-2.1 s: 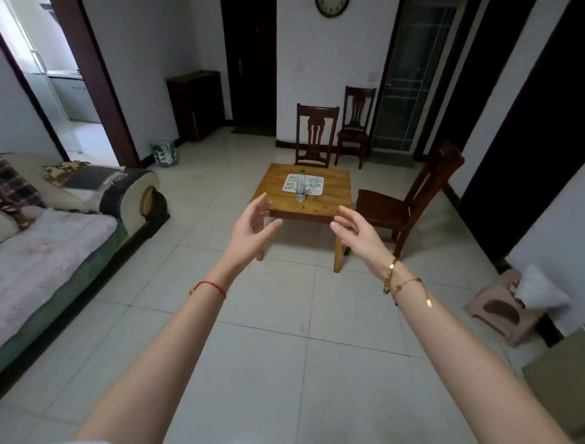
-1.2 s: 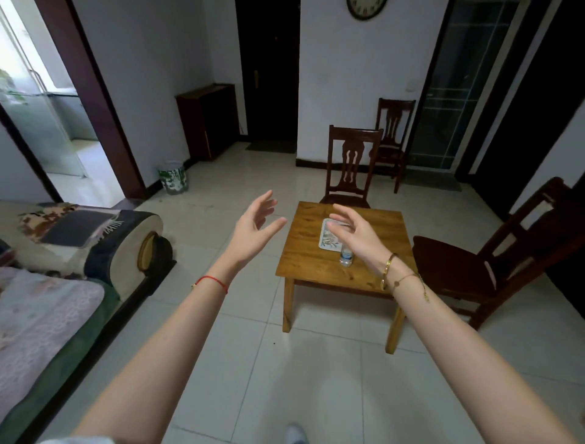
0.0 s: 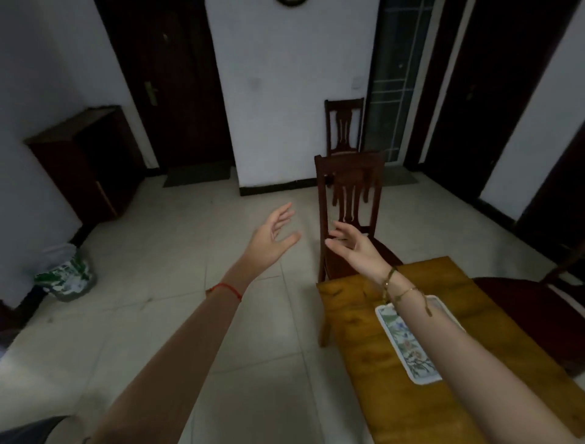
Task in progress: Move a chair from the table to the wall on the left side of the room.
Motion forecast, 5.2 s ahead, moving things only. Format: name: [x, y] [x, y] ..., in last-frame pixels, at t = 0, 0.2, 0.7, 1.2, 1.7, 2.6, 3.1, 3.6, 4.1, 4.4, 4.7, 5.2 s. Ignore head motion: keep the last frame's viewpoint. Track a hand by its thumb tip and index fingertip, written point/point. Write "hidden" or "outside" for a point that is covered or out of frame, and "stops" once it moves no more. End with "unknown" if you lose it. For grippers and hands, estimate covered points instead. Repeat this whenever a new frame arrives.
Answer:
dark wooden chair: [352, 229] [352, 229] [352, 229] [352, 229] [352, 229] [361, 229] [361, 232] [353, 224] [337, 207] [329, 199] [322, 193] [305, 187]
left hand: [301, 235]/[291, 206] [286, 204]/[281, 180] [288, 151]/[290, 136] [290, 135]/[300, 124] [325, 138]/[337, 131] [354, 159]/[356, 163] [364, 161]/[362, 163] [357, 155]/[354, 159] [336, 145]/[335, 148] [327, 139]/[325, 142] [320, 136]/[318, 139] [300, 132]/[298, 135]
right hand: [327, 243]/[332, 225] [310, 214]/[318, 203] [301, 161]/[312, 156] [299, 142]/[314, 143] [320, 137]/[335, 142] [342, 158]/[345, 163] [342, 162]/[346, 165] [337, 157]/[339, 159] [319, 147]/[323, 150] [312, 142]/[314, 144] [305, 139]/[307, 141] [285, 135]/[288, 136]

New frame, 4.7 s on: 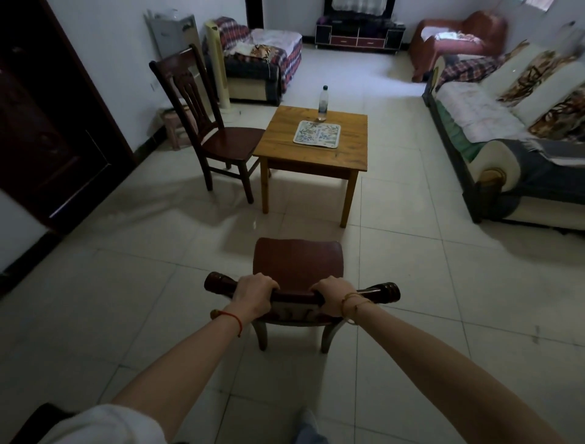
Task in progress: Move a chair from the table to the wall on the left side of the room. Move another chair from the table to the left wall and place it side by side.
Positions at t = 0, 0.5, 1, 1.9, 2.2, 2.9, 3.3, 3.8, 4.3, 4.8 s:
dark wooden chair: [297, 286] [313, 313] [324, 343] [287, 414] [282, 440] [291, 427] stops
left hand: [269, 296]/[281, 290] [314, 366]/[324, 356] outside/[352, 434] outside outside outside [442, 402]/[405, 336] [426, 233]/[408, 188] [326, 117]/[309, 84] [230, 69]/[217, 41]
right hand: [319, 304]/[312, 300] [375, 372]/[365, 367] outside/[396, 442] outside outside outside [508, 397]/[478, 335] [463, 226]/[445, 196] [349, 108]/[340, 90] [247, 62]/[240, 49]

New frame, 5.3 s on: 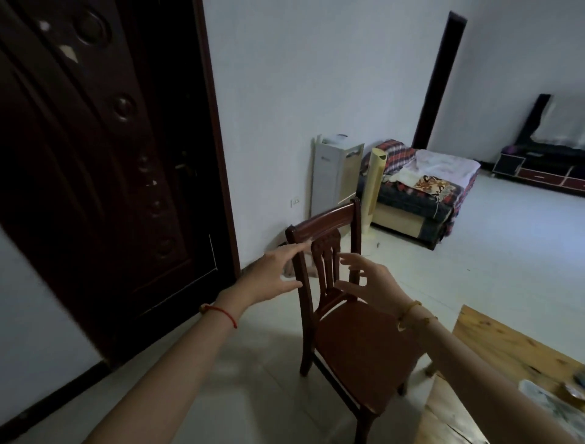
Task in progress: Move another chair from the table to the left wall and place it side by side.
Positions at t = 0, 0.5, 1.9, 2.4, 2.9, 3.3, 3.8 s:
dark wooden chair: [352, 330] [352, 330] [359, 333] [357, 330] [341, 335] [318, 345] [300, 369]
left hand: [302, 284]/[310, 240] [299, 199]/[307, 181] [331, 217]/[345, 225] [334, 221]/[336, 227] [301, 226]/[305, 229] [259, 244]/[263, 250] [213, 288]/[222, 296]
right hand: [337, 286]/[338, 257] [320, 197]/[329, 202] [319, 212]/[333, 228] [315, 220]/[327, 224] [286, 234]/[301, 238] [245, 257]/[256, 257] [205, 311]/[220, 303]

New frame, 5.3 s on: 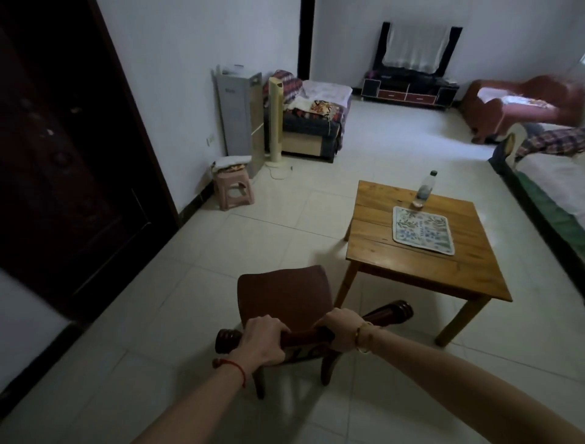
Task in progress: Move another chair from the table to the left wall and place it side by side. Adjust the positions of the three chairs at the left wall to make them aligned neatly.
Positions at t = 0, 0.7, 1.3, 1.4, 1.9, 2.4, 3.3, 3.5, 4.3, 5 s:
dark wooden chair: [290, 316] [334, 385] [396, 443] outside outside outside outside outside outside outside
left hand: [281, 346]/[294, 328] outside outside outside outside unknown
right hand: [326, 341]/[313, 336] outside outside outside outside outside unknown

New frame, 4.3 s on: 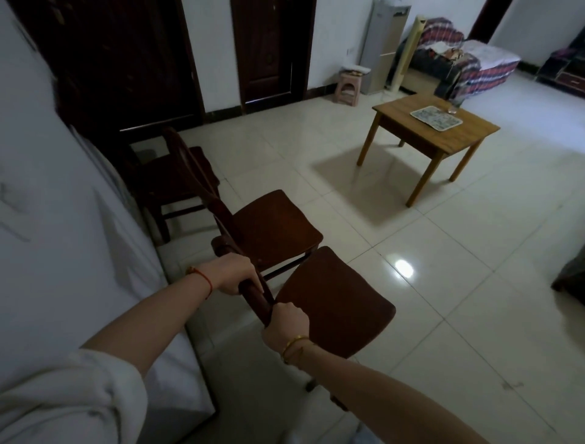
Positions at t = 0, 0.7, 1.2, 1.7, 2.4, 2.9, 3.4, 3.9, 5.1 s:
dark wooden chair: [251, 229] [251, 229] [251, 229] [251, 229] [251, 229] [251, 229] [251, 229] [256, 239] [199, 230]
dark wooden chair: [315, 307] [312, 320] stops
left hand: [243, 288]/[265, 291] [297, 261]/[301, 203] [431, 203]/[408, 172] [400, 178]/[374, 155] [343, 138]/[320, 127] [326, 157]/[309, 166] [313, 208]/[301, 218] [318, 220]/[307, 227] [261, 213]/[247, 220]
right hand: [270, 325]/[272, 321] [357, 268]/[360, 236] [494, 202]/[473, 173] [450, 160]/[434, 135] [359, 118]/[334, 108] [318, 136]/[296, 131] [301, 194]/[281, 187] [303, 207]/[282, 197] [248, 202]/[226, 190]

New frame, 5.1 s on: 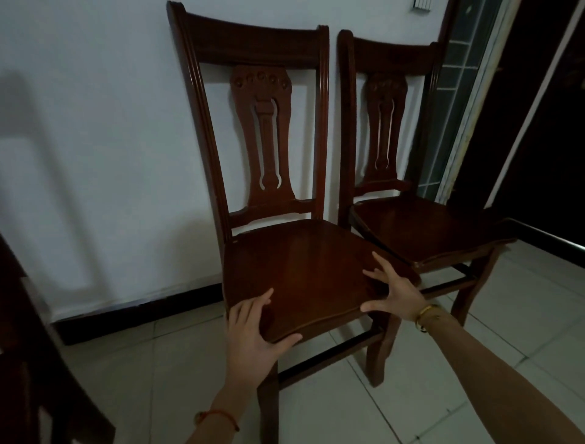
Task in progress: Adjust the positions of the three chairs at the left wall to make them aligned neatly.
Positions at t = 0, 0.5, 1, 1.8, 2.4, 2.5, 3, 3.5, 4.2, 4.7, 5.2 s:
dark wooden chair: [27, 375] [27, 375] [27, 375] [27, 375] outside outside outside outside [27, 349] [79, 301] [79, 297]
left hand: [304, 333]/[273, 288] [303, 323]/[267, 267] [180, 351]/[134, 260] unknown
right hand: [359, 309]/[373, 252] [355, 298]/[363, 250] [302, 326]/[307, 250] unknown

